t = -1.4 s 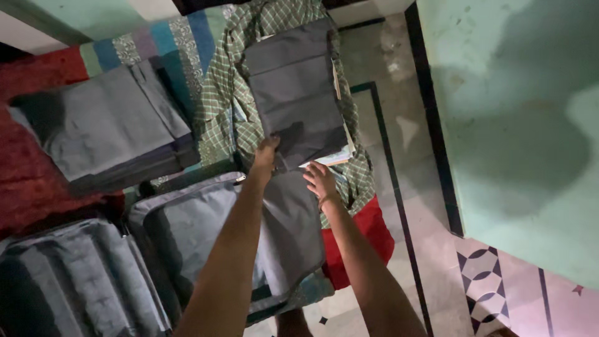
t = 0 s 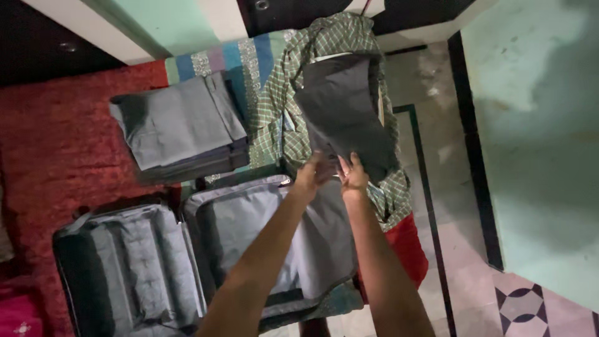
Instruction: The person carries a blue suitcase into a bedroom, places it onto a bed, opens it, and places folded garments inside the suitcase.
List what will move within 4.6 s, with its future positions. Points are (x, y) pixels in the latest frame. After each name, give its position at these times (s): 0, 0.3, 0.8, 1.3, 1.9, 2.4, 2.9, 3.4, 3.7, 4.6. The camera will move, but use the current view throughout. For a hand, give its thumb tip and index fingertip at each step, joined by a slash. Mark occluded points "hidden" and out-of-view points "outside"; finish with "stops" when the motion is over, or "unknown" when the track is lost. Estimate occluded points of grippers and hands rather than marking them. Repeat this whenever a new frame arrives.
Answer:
folded grey trousers: (344, 114) (306, 139) (223, 150) (172, 105) (176, 110) stops
folded charcoal trousers: hidden (344, 109) (344, 109) (344, 109) (344, 109) (344, 109) (341, 110) (346, 109) (344, 112) (205, 145)
left hand: (317, 149)/(327, 156) (267, 137)/(289, 139) (182, 158)/(184, 157) (164, 168)/(154, 156) (224, 162)/(224, 157) (306, 151)/(307, 147) (318, 143)/(314, 140) (338, 146)/(335, 145) (342, 156)/(339, 155) (157, 149)/(157, 150)
right hand: (357, 154)/(352, 154) (328, 164)/(331, 157) (254, 151)/(257, 158) (243, 132)/(243, 129) (302, 174)/(305, 167) (344, 176)/(343, 172) (352, 176)/(350, 173) (338, 164)/(319, 165) (353, 151)/(333, 151) (235, 136)/(248, 130)

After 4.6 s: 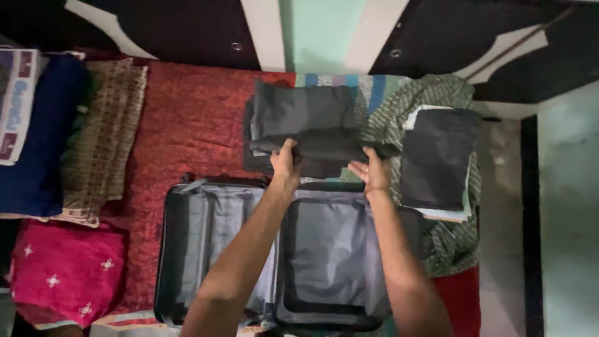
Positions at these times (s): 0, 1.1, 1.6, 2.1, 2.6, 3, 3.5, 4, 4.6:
folded charcoal trousers: (324, 149) (299, 113) (299, 113) (299, 113) (299, 113) (299, 113) (299, 113) hidden hidden
folded dark grey trousers: (438, 159) (438, 159) (438, 155) (435, 155) (450, 156) (446, 177) (367, 154) (305, 108) (303, 122)
left hand: (294, 141)/(288, 142) (366, 170)/(361, 168) (408, 182)/(403, 181) (409, 183)/(403, 183) (436, 198)/(432, 198) (405, 174)/(412, 186) (316, 143)/(320, 143) (275, 136)/(277, 135) (289, 211)/(275, 196)
right hand: (367, 147)/(371, 147) (411, 200)/(412, 196) (435, 224)/(432, 220) (440, 222)/(430, 216) (450, 195)/(428, 195) (444, 196)/(449, 194) (394, 160)/(401, 153) (357, 138)/(365, 132) (336, 208)/(343, 198)

